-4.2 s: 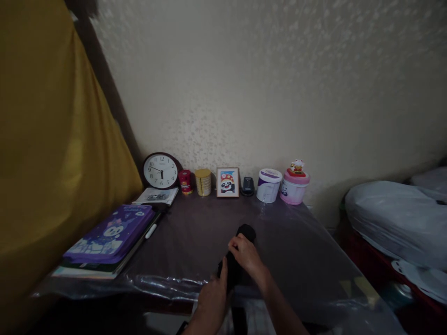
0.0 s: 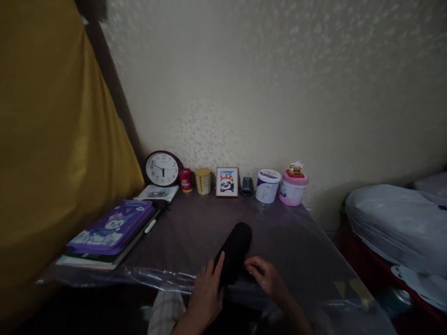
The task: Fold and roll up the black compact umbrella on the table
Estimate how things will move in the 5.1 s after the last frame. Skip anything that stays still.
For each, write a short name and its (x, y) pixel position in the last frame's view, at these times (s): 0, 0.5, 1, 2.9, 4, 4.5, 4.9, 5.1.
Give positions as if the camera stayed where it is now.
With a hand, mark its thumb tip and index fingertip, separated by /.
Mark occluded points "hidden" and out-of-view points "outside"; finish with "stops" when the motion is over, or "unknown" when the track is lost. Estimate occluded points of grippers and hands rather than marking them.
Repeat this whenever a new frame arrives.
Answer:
black compact umbrella: (231, 255) (224, 253) (223, 251) (226, 234) (224, 244) (222, 248) (225, 248) (232, 252)
left hand: (215, 288)/(222, 253) (213, 274)/(207, 250) (199, 259)/(202, 248) (209, 266)/(207, 260) (220, 281)/(221, 265) (218, 275)/(217, 266) (221, 273)/(217, 266) (228, 278)/(222, 259)
right hand: (247, 265)/(244, 265) (258, 254)/(254, 254) (259, 255)/(255, 255) unknown

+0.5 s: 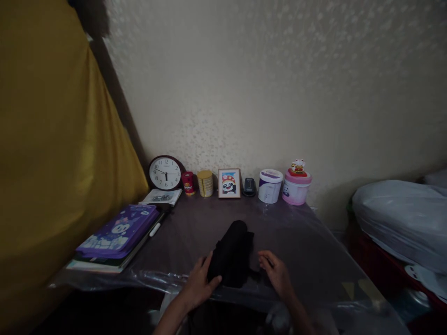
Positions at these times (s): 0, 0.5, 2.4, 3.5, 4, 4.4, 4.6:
black compact umbrella: (228, 255) (226, 252) (227, 235) (227, 246) (225, 250) (228, 250) (236, 253)
left hand: (216, 276)/(210, 252) (203, 261)/(206, 250) (211, 267)/(209, 262) (223, 283)/(224, 266) (222, 277)/(220, 268) (225, 274)/(221, 268) (232, 280)/(225, 261)

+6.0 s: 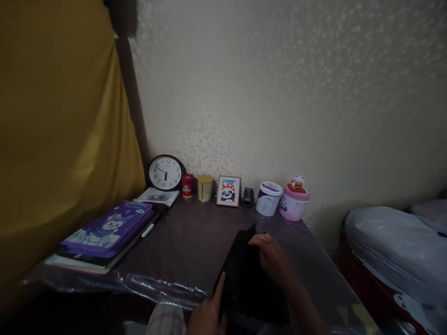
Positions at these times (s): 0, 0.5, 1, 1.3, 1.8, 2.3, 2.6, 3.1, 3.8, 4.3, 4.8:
black compact umbrella: (246, 277) (247, 280) (246, 278) (245, 276) (245, 275) (248, 274) (249, 276) (247, 276) (248, 277) (247, 270) (246, 267)
left hand: (220, 316)/(222, 272) (219, 320)/(222, 273) (221, 317)/(221, 274) (221, 317)/(226, 285) (229, 321)/(225, 281) (232, 320)/(232, 280) (229, 315)/(231, 281) (227, 311)/(230, 281) (230, 323)/(227, 277) (230, 312)/(226, 270) (227, 308)/(224, 268)
right hand: (263, 249)/(248, 245) (261, 249)/(248, 240) (246, 232)/(241, 234) (233, 236)/(229, 238) (232, 243)/(227, 243) (231, 258)/(229, 262) (235, 256)/(230, 256) (245, 233)/(242, 236) (275, 238)/(275, 234) (273, 270)/(274, 265) (256, 248)/(256, 240)

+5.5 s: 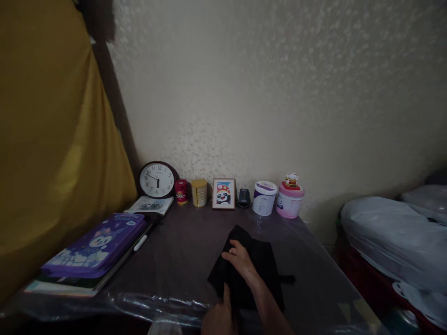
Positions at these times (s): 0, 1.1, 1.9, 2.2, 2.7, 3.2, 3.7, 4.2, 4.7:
left hand: (228, 319)/(224, 282) (238, 306)/(239, 278) (224, 295)/(237, 272) (227, 295)/(237, 274) (224, 298)/(236, 271) (226, 306)/(233, 270) (225, 306)/(230, 272) (229, 300)/(231, 278) (229, 302)/(227, 281)
right hand: (224, 254)/(227, 241) (233, 264)/(227, 266) (235, 234)/(230, 232) (219, 256)/(218, 264) (240, 241)/(237, 236) (272, 263)/(270, 260) (265, 266)/(263, 260) (232, 247)/(232, 238) (221, 251)/(226, 239)

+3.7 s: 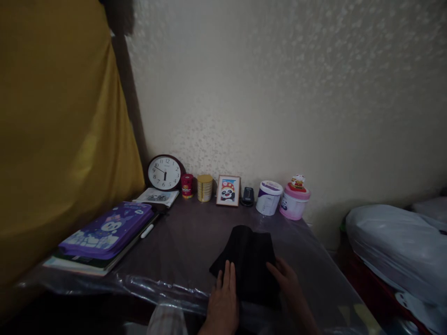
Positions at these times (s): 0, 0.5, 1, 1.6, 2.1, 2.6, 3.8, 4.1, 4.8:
left hand: (226, 297)/(232, 266) (230, 292)/(232, 272) (230, 295)/(228, 275) (231, 300)/(244, 269) (231, 293)/(241, 269) stops
right hand: (268, 263)/(265, 257) (236, 242)/(236, 234) (224, 246)/(230, 235) (224, 245)/(225, 238) (232, 249)/(227, 251) (237, 240)/(233, 237) (265, 248)/(263, 245) (274, 260)/(273, 259) (266, 262)/(265, 260)

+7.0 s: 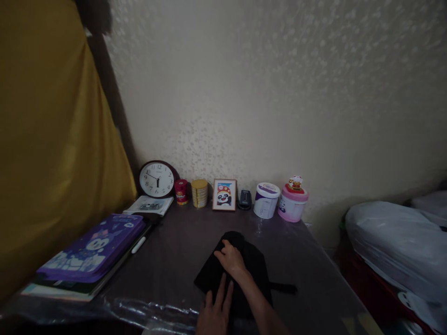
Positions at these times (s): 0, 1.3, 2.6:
left hand: (217, 308)/(232, 284) (215, 311)/(231, 284) (213, 323)/(228, 282)
right hand: (218, 252)/(219, 242) (225, 238)/(222, 236) (261, 266)/(259, 265)

